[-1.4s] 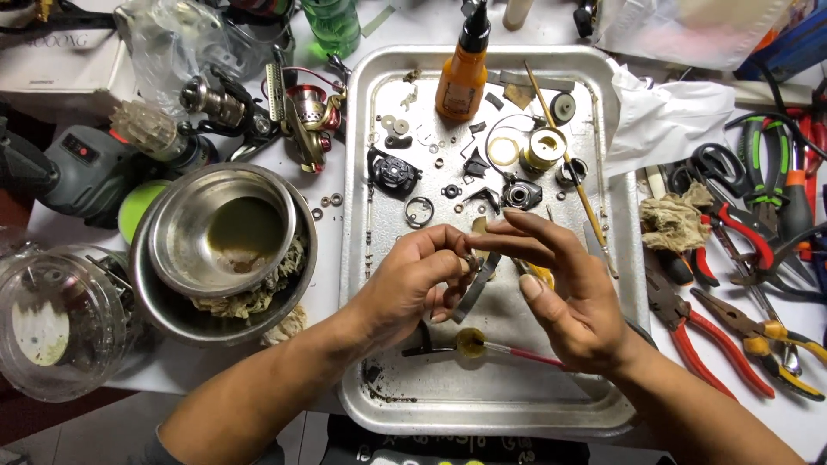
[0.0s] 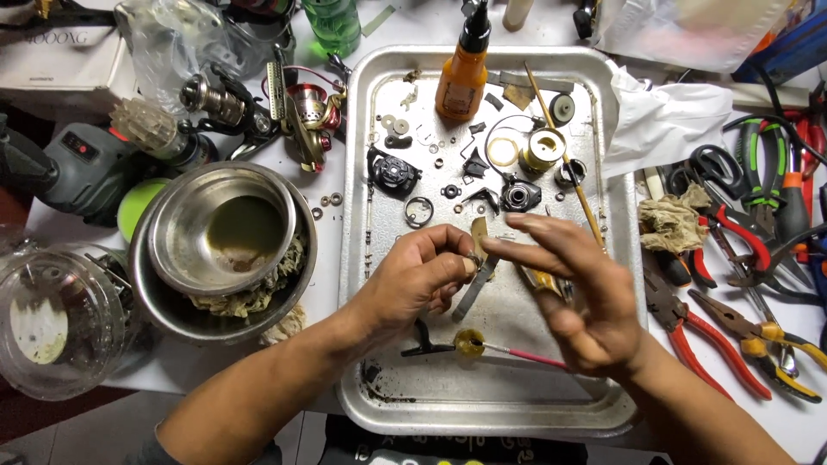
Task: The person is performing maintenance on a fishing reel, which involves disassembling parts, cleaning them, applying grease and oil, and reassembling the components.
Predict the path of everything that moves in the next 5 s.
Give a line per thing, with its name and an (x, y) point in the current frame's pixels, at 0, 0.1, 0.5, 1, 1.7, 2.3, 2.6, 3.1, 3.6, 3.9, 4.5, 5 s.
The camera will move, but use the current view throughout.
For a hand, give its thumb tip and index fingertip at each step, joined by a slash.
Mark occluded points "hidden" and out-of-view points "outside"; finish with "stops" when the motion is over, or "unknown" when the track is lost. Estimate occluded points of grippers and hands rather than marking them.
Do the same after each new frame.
left hand: (469, 265)/(471, 259) (470, 265)/(470, 260) (473, 267)/(475, 259) (475, 268)/(475, 263) (478, 268)/(477, 261) (478, 271)/(480, 260) (479, 270)/(477, 263) (478, 271)/(479, 265) (473, 269)/(474, 260) (486, 284)/(499, 280) (479, 272)/(480, 264) (474, 267)/(472, 260)
right hand: (542, 296)/(531, 226) (537, 293)/(512, 232) (548, 295)/(520, 219) (552, 301)/(524, 227) (572, 292)/(541, 229) (542, 307)/(503, 238) (546, 307)/(509, 245) (540, 308)/(506, 244) (550, 305)/(530, 232) (515, 336)/(491, 249) (527, 341)/(510, 238) (557, 324)/(531, 243)

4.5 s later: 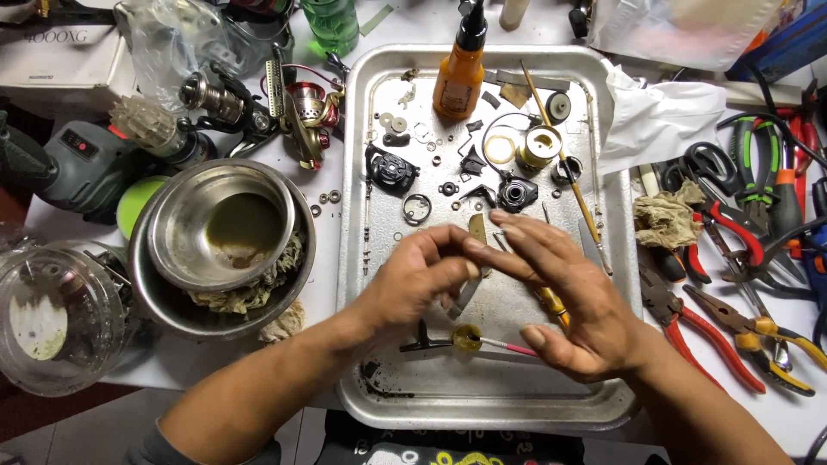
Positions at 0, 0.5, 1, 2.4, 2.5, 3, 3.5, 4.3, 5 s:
small metal ball bearing: (476, 258) (475, 258) (476, 260) (476, 262) (480, 268) (477, 262) (479, 264) (488, 279) (536, 243)
left hand: (477, 267)/(478, 259) (472, 262)/(471, 255) (475, 265)/(472, 259) (475, 268)/(474, 261) (477, 274)/(478, 269) (475, 267)/(474, 262) (476, 269)/(473, 262) (489, 287)/(488, 279) (448, 297)/(441, 229)
right hand: (524, 333)/(508, 232) (554, 315)/(528, 237) (537, 328)/(514, 232) (591, 335)/(542, 242) (551, 344)/(521, 241) (576, 336)/(534, 234) (593, 338)/(517, 254) (498, 283)/(491, 265) (533, 254)/(543, 228)

